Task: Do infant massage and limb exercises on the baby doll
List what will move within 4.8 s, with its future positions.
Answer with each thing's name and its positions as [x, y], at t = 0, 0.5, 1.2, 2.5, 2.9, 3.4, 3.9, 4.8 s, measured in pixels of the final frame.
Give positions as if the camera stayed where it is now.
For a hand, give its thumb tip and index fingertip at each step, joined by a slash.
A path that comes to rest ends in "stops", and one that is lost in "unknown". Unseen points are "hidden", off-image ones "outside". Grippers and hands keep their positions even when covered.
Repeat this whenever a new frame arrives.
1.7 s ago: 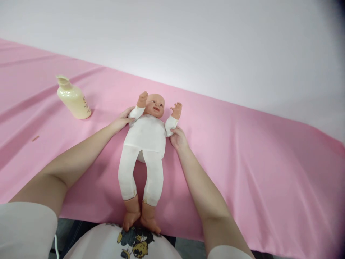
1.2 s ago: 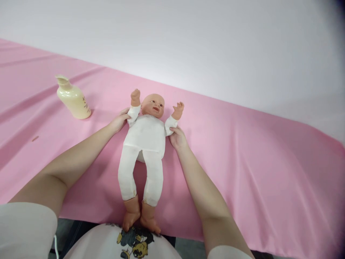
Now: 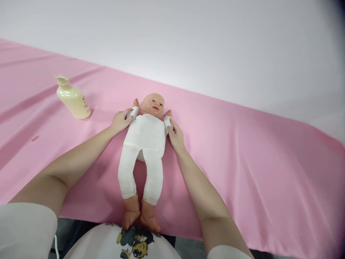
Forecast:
left hand: [133, 117]/[134, 111] [133, 117]/[130, 104] [131, 122]/[131, 116] [133, 117]/[131, 107] [133, 118]/[133, 109] [134, 121]/[129, 118] [133, 118]/[131, 109] [132, 116]/[134, 115]
right hand: [168, 126]/[169, 120] [169, 126]/[176, 117] [167, 130]/[172, 130] [170, 130]/[175, 120] [174, 129]/[174, 118] [167, 130]/[171, 132] [168, 126]/[171, 116] [169, 125]/[170, 118]

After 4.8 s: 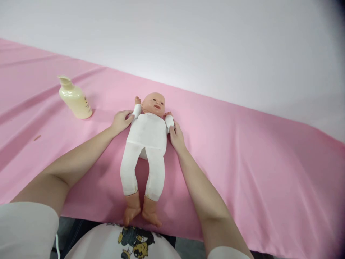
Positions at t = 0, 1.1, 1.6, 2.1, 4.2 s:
right hand: [170, 125]/[171, 119] [168, 132]/[171, 126] [172, 126]/[172, 122] [172, 124]/[171, 121] [170, 127]/[172, 124]

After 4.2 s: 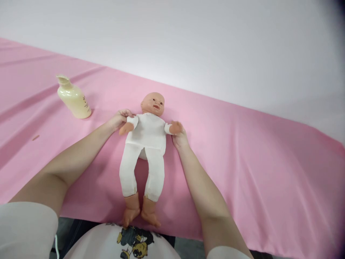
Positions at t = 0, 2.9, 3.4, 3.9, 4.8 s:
left hand: [131, 121]/[130, 116] [135, 116]/[134, 111] [134, 116]/[136, 110] [134, 115]/[133, 107] [131, 123]/[133, 116]

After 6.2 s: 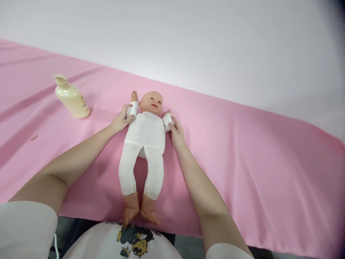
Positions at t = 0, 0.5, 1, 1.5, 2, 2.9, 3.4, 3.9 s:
left hand: [134, 117]/[132, 107] [133, 114]/[133, 113] [130, 116]/[132, 108] [132, 123]/[126, 119] [131, 116]/[130, 114] [131, 111]/[132, 107] [133, 115]/[134, 109] [133, 121]/[135, 112]

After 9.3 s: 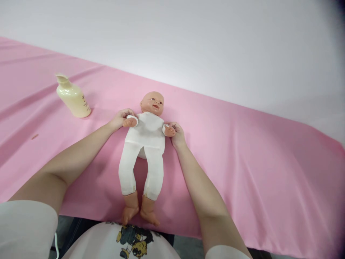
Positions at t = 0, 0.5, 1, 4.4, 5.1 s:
left hand: [134, 121]/[133, 116] [132, 113]/[128, 117] [132, 114]/[130, 117] [133, 112]/[132, 114] [132, 113]/[129, 108]
right hand: [167, 125]/[168, 126] [166, 123]/[163, 120] [162, 125]/[162, 123] [170, 123]/[167, 122] [170, 123]/[174, 117]

